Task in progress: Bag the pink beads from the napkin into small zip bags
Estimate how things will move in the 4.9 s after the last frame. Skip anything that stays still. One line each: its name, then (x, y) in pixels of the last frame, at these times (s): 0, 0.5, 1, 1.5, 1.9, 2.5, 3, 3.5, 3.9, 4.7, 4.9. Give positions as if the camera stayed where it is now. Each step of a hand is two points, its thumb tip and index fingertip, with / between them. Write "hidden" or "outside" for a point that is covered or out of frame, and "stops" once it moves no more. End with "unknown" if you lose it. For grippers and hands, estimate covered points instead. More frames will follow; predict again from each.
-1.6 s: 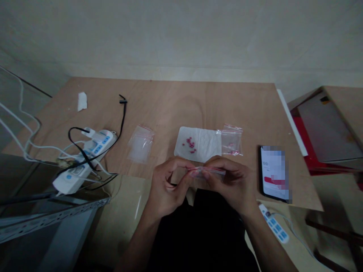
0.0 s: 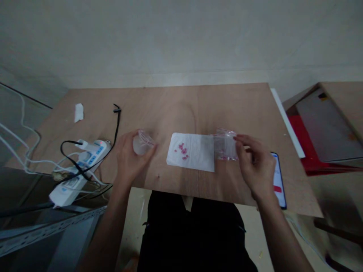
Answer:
small clear zip bag: (143, 144) (186, 179) (157, 181) (156, 178) (159, 176) (161, 174) (172, 176) (164, 185) (164, 180) (178, 169) (179, 171)
pinch of pink beads: hidden hidden (183, 156) (184, 156) (183, 156) (183, 155) (164, 171) (159, 181) (154, 190) (174, 183) (179, 181)
left hand: (156, 145)/(143, 133) (194, 187)/(190, 167) (167, 181)/(159, 173) (164, 178)/(158, 170) (166, 176)/(160, 168) (168, 176)/(162, 166) (182, 183)/(170, 166) (166, 199)/(161, 172) (146, 167)/(153, 170) (163, 167)/(164, 168) (169, 168)/(170, 165)
right hand: (235, 144)/(230, 139) (189, 183)/(183, 187) (184, 157)/(182, 153) (184, 157)/(181, 159) (183, 157)/(181, 158) (183, 157)/(181, 160) (164, 176)/(158, 174) (168, 199)/(167, 198) (173, 182)/(168, 183) (176, 170)/(180, 159) (177, 168)/(178, 170)

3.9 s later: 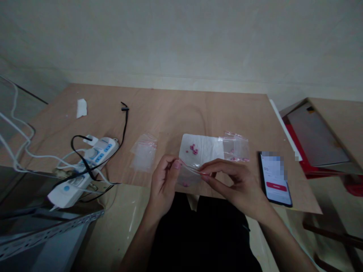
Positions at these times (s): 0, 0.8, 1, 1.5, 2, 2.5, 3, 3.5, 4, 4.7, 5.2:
small clear zip bag: (189, 176) (202, 165) (203, 168) (206, 167) (209, 168) (212, 170) (236, 157) (241, 150) stops
small clear zip bag: hidden hidden hidden hidden hidden hidden hidden (147, 141) (145, 141) (159, 167) (182, 164)
pinch of pink beads: (185, 184) (202, 178) (206, 177) hidden hidden hidden (236, 167) hidden hidden hidden hidden
pinch of pink beads: hidden hidden hidden hidden hidden hidden hidden hidden hidden (196, 150) (203, 147)
left hand: (179, 161)/(180, 166) (192, 163)/(190, 165) (195, 164)/(194, 162) (198, 163)/(195, 163) (203, 165)/(202, 165) (207, 168)/(205, 169) (179, 153)/(177, 151) (156, 141)/(140, 134) (159, 141)/(143, 131) (171, 168)/(157, 153) (192, 167)/(180, 150)
right hand: (204, 176)/(199, 177) (204, 165)/(206, 155) (205, 164)/(204, 166) (209, 163)/(210, 166) (208, 167)/(207, 168) (209, 166)/(208, 169) (237, 149)/(236, 146) (246, 141)/(250, 135) (215, 151)/(210, 146) (199, 151)/(194, 153) (204, 149)/(200, 150)

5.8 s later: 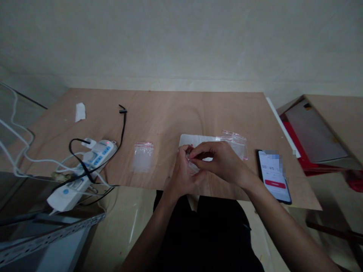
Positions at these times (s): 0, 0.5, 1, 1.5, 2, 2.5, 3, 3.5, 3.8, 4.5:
small clear zip bag: (193, 165) (193, 163) (197, 161) (202, 170) (197, 161) (198, 168) (195, 169) (195, 169) (196, 177) (234, 146)
pinch of pink beads: (189, 159) (192, 162) (196, 166) (199, 179) hidden hidden hidden hidden hidden hidden
left hand: (204, 169)/(193, 151) (209, 171)/(190, 149) (188, 158)/(189, 158) (188, 166)/(189, 166) (191, 159)/(190, 157) (194, 162)/(193, 162) (191, 163)/(190, 164) (192, 167)/(191, 166) (196, 166)/(196, 170) (154, 147)/(137, 144)
right hand: (192, 161)/(187, 161) (192, 170)/(190, 169) (205, 164)/(202, 166) (212, 168)/(210, 165) (206, 158)/(212, 139) (202, 161)/(203, 162) (200, 164)/(199, 165) (196, 165)/(196, 166) (197, 167)/(196, 170) (241, 136)/(249, 129)

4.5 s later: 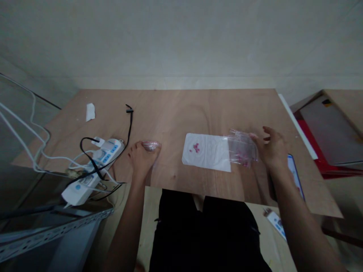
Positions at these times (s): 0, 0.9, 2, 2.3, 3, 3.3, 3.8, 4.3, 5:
small clear zip bag: (150, 150) (183, 171) (175, 176) (176, 173) (179, 166) (180, 165) (185, 167) (193, 163) (198, 168)
left hand: (160, 146)/(143, 143) (195, 178)/(189, 150) (186, 177)/(182, 168) (189, 173)/(183, 163) (190, 166)/(184, 157) (191, 166)/(185, 156) (199, 171)/(188, 157) (187, 164)/(187, 165) (195, 165)/(194, 164)
right hand: (251, 135)/(260, 128) (186, 173)/(183, 173) (201, 148)/(196, 149) (203, 150)/(198, 150) (201, 153)/(196, 152) (199, 155)/(194, 154) (183, 171)/(179, 172) (201, 164)/(200, 162) (203, 166)/(201, 165)

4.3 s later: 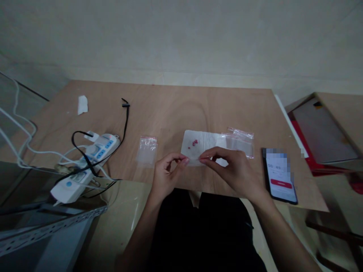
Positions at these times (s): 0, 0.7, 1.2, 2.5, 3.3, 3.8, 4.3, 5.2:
small clear zip bag: (193, 159) (199, 165) (199, 168) (229, 161) (241, 144) stops
small clear zip bag: (147, 150) (147, 150) (147, 150) (151, 150) (167, 152) (188, 167) (175, 169) (182, 164)
pinch of pink beads: hidden hidden hidden hidden (196, 142) (196, 142) (195, 142) (190, 150)
left hand: (187, 161)/(186, 161) (195, 162)/(194, 161) (199, 164)/(199, 166) (167, 148)/(155, 141) (177, 153)/(165, 138) (197, 172)/(189, 146) (187, 168)/(181, 160) (191, 164)/(184, 154)
right hand: (201, 160)/(200, 159) (203, 162)/(201, 161) (201, 165)/(200, 167) (233, 148)/(229, 142) (209, 141)/(203, 139) (190, 166)/(185, 165) (199, 144)/(192, 142) (193, 151)/(189, 150)

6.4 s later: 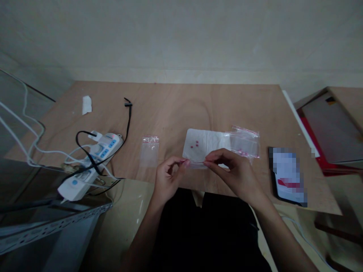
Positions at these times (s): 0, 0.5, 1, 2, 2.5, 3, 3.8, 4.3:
small clear zip bag: (196, 166) (194, 166) (192, 168) (196, 172) (200, 174) (249, 141) (246, 141) (246, 141)
small clear zip bag: (149, 151) (149, 151) (149, 151) (149, 151) (149, 151) (148, 145) (151, 148) (159, 156)
left hand: (188, 162)/(187, 164) (190, 162)/(189, 161) (186, 163)/(184, 164) (196, 167)/(196, 169) (198, 168)/(199, 169) (158, 143)/(139, 138) (162, 148)/(145, 139) (170, 154)/(156, 141)
right hand: (203, 163)/(205, 161) (200, 163)/(201, 155) (201, 165)/(200, 164) (197, 169)/(197, 169) (206, 166)/(202, 168) (257, 128)/(263, 124) (199, 144)/(192, 142) (198, 143)/(193, 145)

